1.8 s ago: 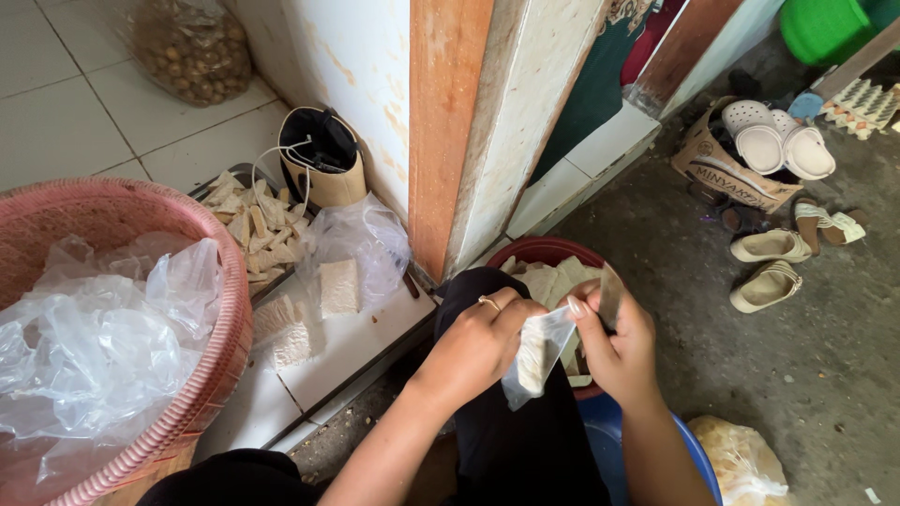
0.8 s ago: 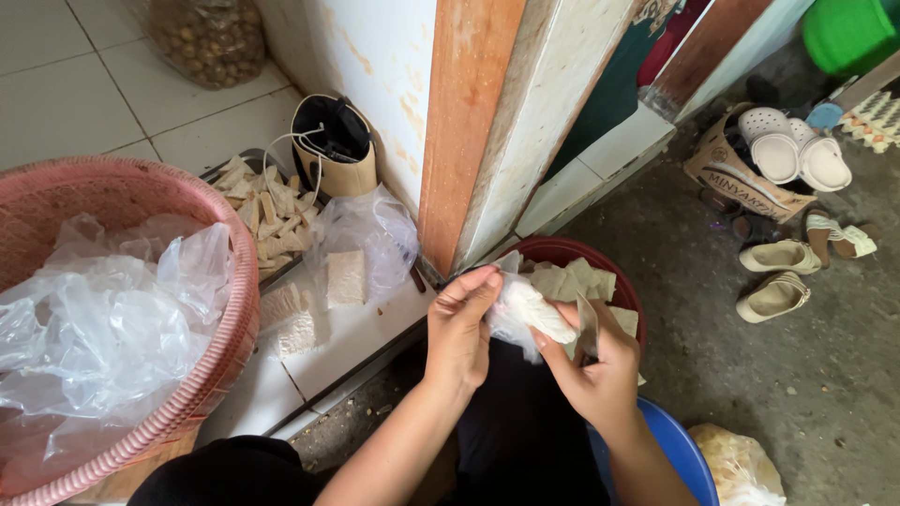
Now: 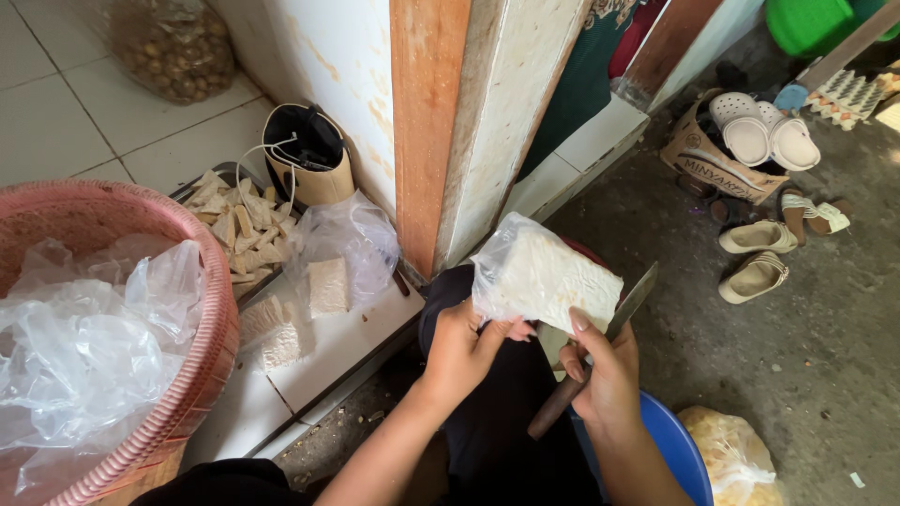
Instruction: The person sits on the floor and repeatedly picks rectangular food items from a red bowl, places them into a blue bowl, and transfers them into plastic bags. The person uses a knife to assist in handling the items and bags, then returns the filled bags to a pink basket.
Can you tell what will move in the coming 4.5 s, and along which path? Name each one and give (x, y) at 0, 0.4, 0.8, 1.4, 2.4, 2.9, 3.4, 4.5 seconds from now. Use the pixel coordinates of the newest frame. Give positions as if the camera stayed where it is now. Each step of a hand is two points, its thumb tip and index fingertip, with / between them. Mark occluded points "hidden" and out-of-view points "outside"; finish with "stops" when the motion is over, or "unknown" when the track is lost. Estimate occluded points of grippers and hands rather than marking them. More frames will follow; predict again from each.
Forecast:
knife with wooden handle: (602, 342) (636, 335) (680, 319) hidden (380, 281) (365, 306) (388, 251) (394, 192)
white tempeh block: (555, 284) (563, 306) (620, 275) hidden hidden hidden hidden hidden
clear plastic wrapper: (520, 270) (495, 303) (489, 292) (355, 219) (37, 307) stops
white tempeh block: (328, 287) (328, 287) (328, 287) (328, 287) (328, 287) (318, 288) (325, 257) (279, 262)
clear plastic wrapper: (328, 287) (328, 287) (328, 287) (328, 287) (328, 287) (318, 288) (325, 257) (279, 262)
crumpled translucent plastic bag: (350, 243) (350, 243) (350, 243) (350, 243) (350, 243) (350, 243) (313, 244) (139, 481)
left hand: (519, 314)/(524, 311) (475, 313)/(476, 266) (432, 274)/(440, 278) (303, 258)/(318, 258) (40, 356)/outside (40, 356)/(29, 347) (155, 314)/(148, 298) (268, 236)/(278, 230)
right hand: (579, 316)/(584, 300) (593, 326)/(608, 303) (658, 293)/(667, 279) (589, 341)/(609, 323) (340, 287)/(358, 290) (331, 292)/(347, 290) (350, 244)/(353, 233) (372, 203)/(372, 188)

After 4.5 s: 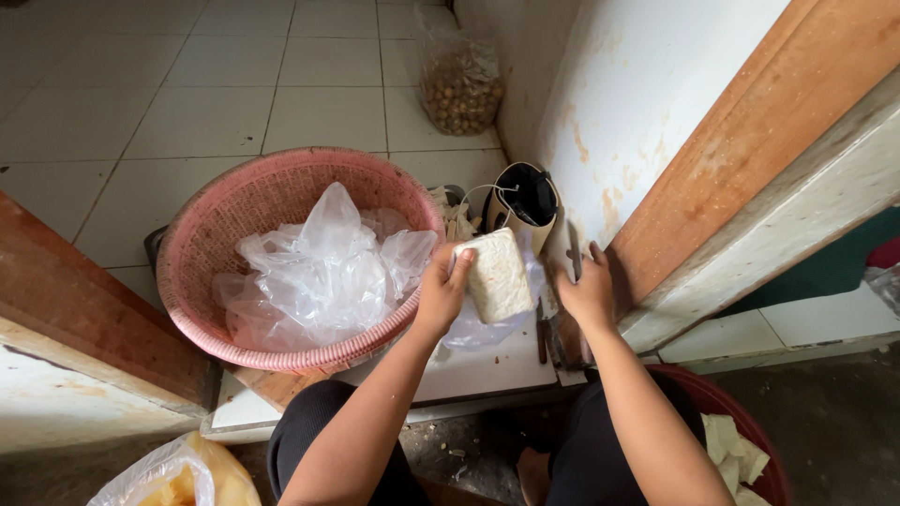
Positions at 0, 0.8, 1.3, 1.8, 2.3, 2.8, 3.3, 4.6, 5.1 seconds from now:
knife with wooden handle: (577, 267) (554, 328) (579, 319) (585, 321) (584, 327) (638, 320) (563, 288) (545, 314) (545, 315)
white tempeh block: (495, 275) (489, 279) (462, 306) (466, 310) (472, 321) (402, 285) (490, 300) (472, 324) (479, 316)
clear plastic wrapper: (495, 275) (487, 270) (469, 297) (470, 301) (476, 313) (405, 271) (493, 288) (478, 313) (483, 309)
left hand: (471, 251)/(477, 251) (459, 246)/(460, 254) (474, 264)/(465, 266) (475, 271)/(478, 266) (486, 293)/(494, 284) (386, 245)/(385, 244) (479, 282)/(474, 275) (485, 311)/(476, 294) (482, 286)/(478, 282)
right hand: (553, 267)/(558, 255) (537, 285)/(533, 280) (524, 308)/(523, 294) (540, 311)/(530, 292) (533, 314)/(524, 301) (611, 318)/(610, 316) (534, 265)/(536, 274) (533, 297)/(523, 310) (528, 301)/(519, 313)

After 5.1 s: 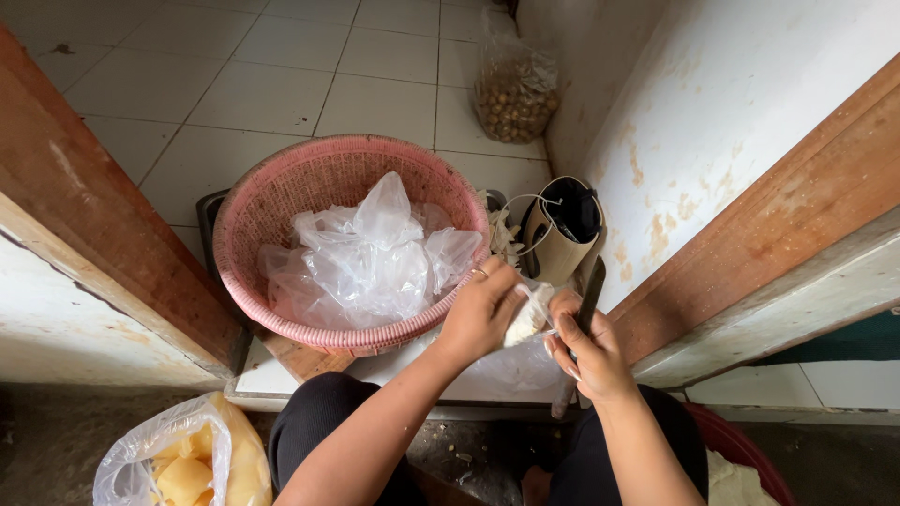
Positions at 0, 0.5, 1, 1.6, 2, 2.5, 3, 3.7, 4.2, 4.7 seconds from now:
knife with wooden handle: (581, 333) (584, 340) (582, 325) (548, 318) (535, 307) (560, 298) (558, 295) (507, 297) (485, 299) (526, 271)
white tempeh block: (523, 323) (525, 319) (524, 350) (493, 324) (492, 293) (496, 278) (514, 244) (453, 279) (428, 267) (488, 231)
clear plastic wrapper: (529, 316) (522, 322) (524, 343) (491, 333) (477, 285) (475, 273) (484, 239) (424, 270) (374, 250) (327, 222)
left hand: (519, 294)/(516, 289) (516, 303)/(533, 277) (515, 301)/(520, 287) (493, 273)/(502, 267) (460, 254)/(459, 247) (433, 246)/(425, 229) (480, 266)/(438, 235) (411, 245)/(412, 237) (345, 228)/(345, 237) (326, 232)/(315, 216)
right hand: (565, 316)/(554, 326) (572, 327)/(570, 345) (580, 295)/(565, 307) (536, 290)/(529, 299) (494, 320)/(508, 292) (514, 286)/(529, 275) (557, 255)/(562, 249) (491, 271)/(497, 263) (473, 264)/(475, 264) (531, 231)/(527, 230)

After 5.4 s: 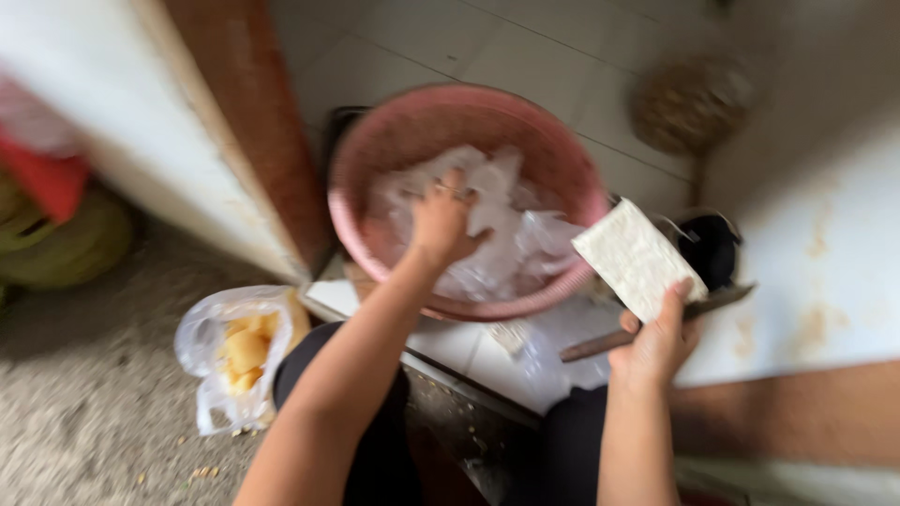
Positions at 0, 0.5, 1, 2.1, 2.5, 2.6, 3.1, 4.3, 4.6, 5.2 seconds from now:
knife with wooden handle: (658, 323) outside outside (571, 374) (669, 380) (658, 366) (597, 326) (621, 327) (661, 325) (601, 267)
white tempeh block: (637, 261) outside outside outside outside hidden hidden hidden hidden hidden
white tempeh block: (508, 337) (508, 337) (508, 337) (548, 347) (632, 314) (621, 301) (520, 286) (491, 295) (451, 242) (534, 299)
clear plastic wrapper: (508, 337) (508, 337) (508, 337) (548, 347) (622, 313) (613, 300) (529, 278) (498, 287) (454, 230) (542, 272)
left hand: (486, 237)/(475, 195) (467, 188)/(458, 177) (474, 225)/(480, 210) (475, 228)/(481, 210) (562, 314)/(563, 291) (570, 302)/(567, 296) (531, 238)/(519, 237) (513, 247)/(513, 244) (436, 185)/(427, 195) (550, 268)/(541, 234)
right hand: (691, 277)/(681, 275) outside outside (543, 348)/(569, 352) (635, 346)/(665, 342) (620, 332)/(656, 333) (594, 333)/(602, 327) (591, 314)/(578, 287) (642, 328)/(655, 320) (567, 244)/(568, 248)

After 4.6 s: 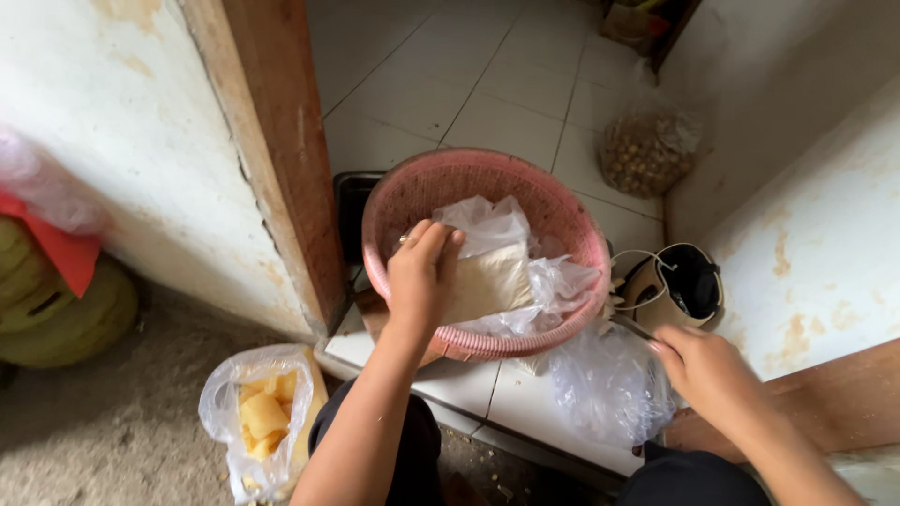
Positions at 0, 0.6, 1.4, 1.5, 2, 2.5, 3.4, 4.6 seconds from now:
knife with wooden handle: (668, 346) (612, 296) (607, 301) (605, 301) (617, 302) (633, 316) (612, 316) (586, 313)
white tempeh block: (485, 282) (565, 326) (560, 309) (559, 310) (555, 323) (552, 339) (563, 293) (547, 283)
clear plastic wrapper: (487, 271) (569, 302) (564, 299) (562, 299) (559, 316) (560, 332) (563, 301) (543, 290)
left hand: (463, 234)/(455, 243) (569, 300)/(558, 270) (552, 268)/(550, 276) (545, 262)/(547, 273) (537, 271)/(537, 278) (557, 316)/(564, 297) (549, 278)/(562, 257) (517, 266)/(520, 261)
right hand: (652, 351)/(662, 342) (580, 278)/(580, 282) (580, 281)/(573, 286) (583, 281)/(576, 286) (613, 281)/(599, 291) (629, 309)/(615, 323) (579, 298)/(583, 291) (548, 306)/(557, 290)

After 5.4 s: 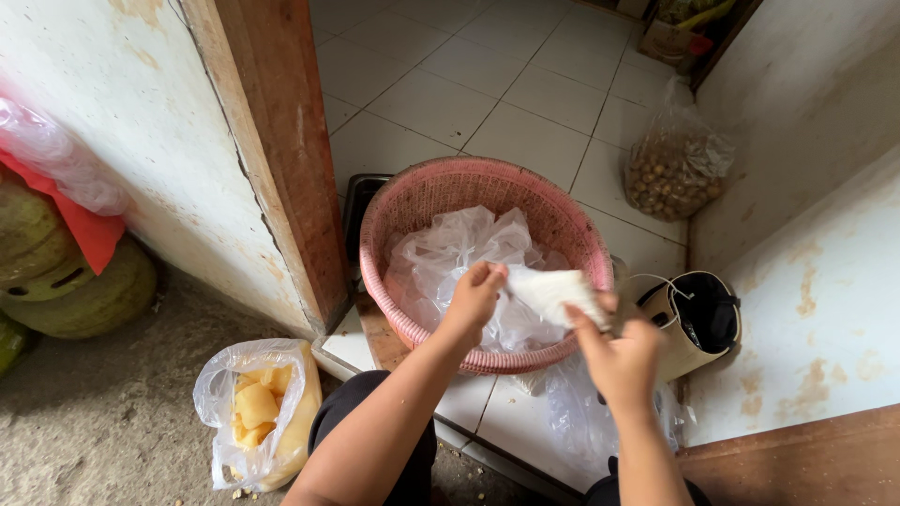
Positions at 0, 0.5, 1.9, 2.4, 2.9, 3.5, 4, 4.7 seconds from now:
knife with wooden handle: (616, 330) (630, 342) (775, 459) outside outside (534, 411) (576, 430) (545, 339)
white tempeh block: (562, 298) (597, 276) (726, 384) outside outside hidden hidden hidden
clear plastic wrapper: (532, 288) (575, 271) (451, 266) hidden hidden hidden hidden hidden
plastic-wrapped tempeh block: (532, 381) (532, 381) (532, 381) (532, 381) (532, 381) (536, 378) (562, 392) (507, 261)
left hand: (512, 267)/(514, 279) (575, 326)/(549, 302) (451, 247)/(448, 240) unknown
right hand: (568, 309)/(580, 296) (637, 296)/(633, 297) (772, 415)/(782, 405) outside outside (509, 381)/(523, 376) (543, 408)/(572, 406) (507, 304)/(527, 299)

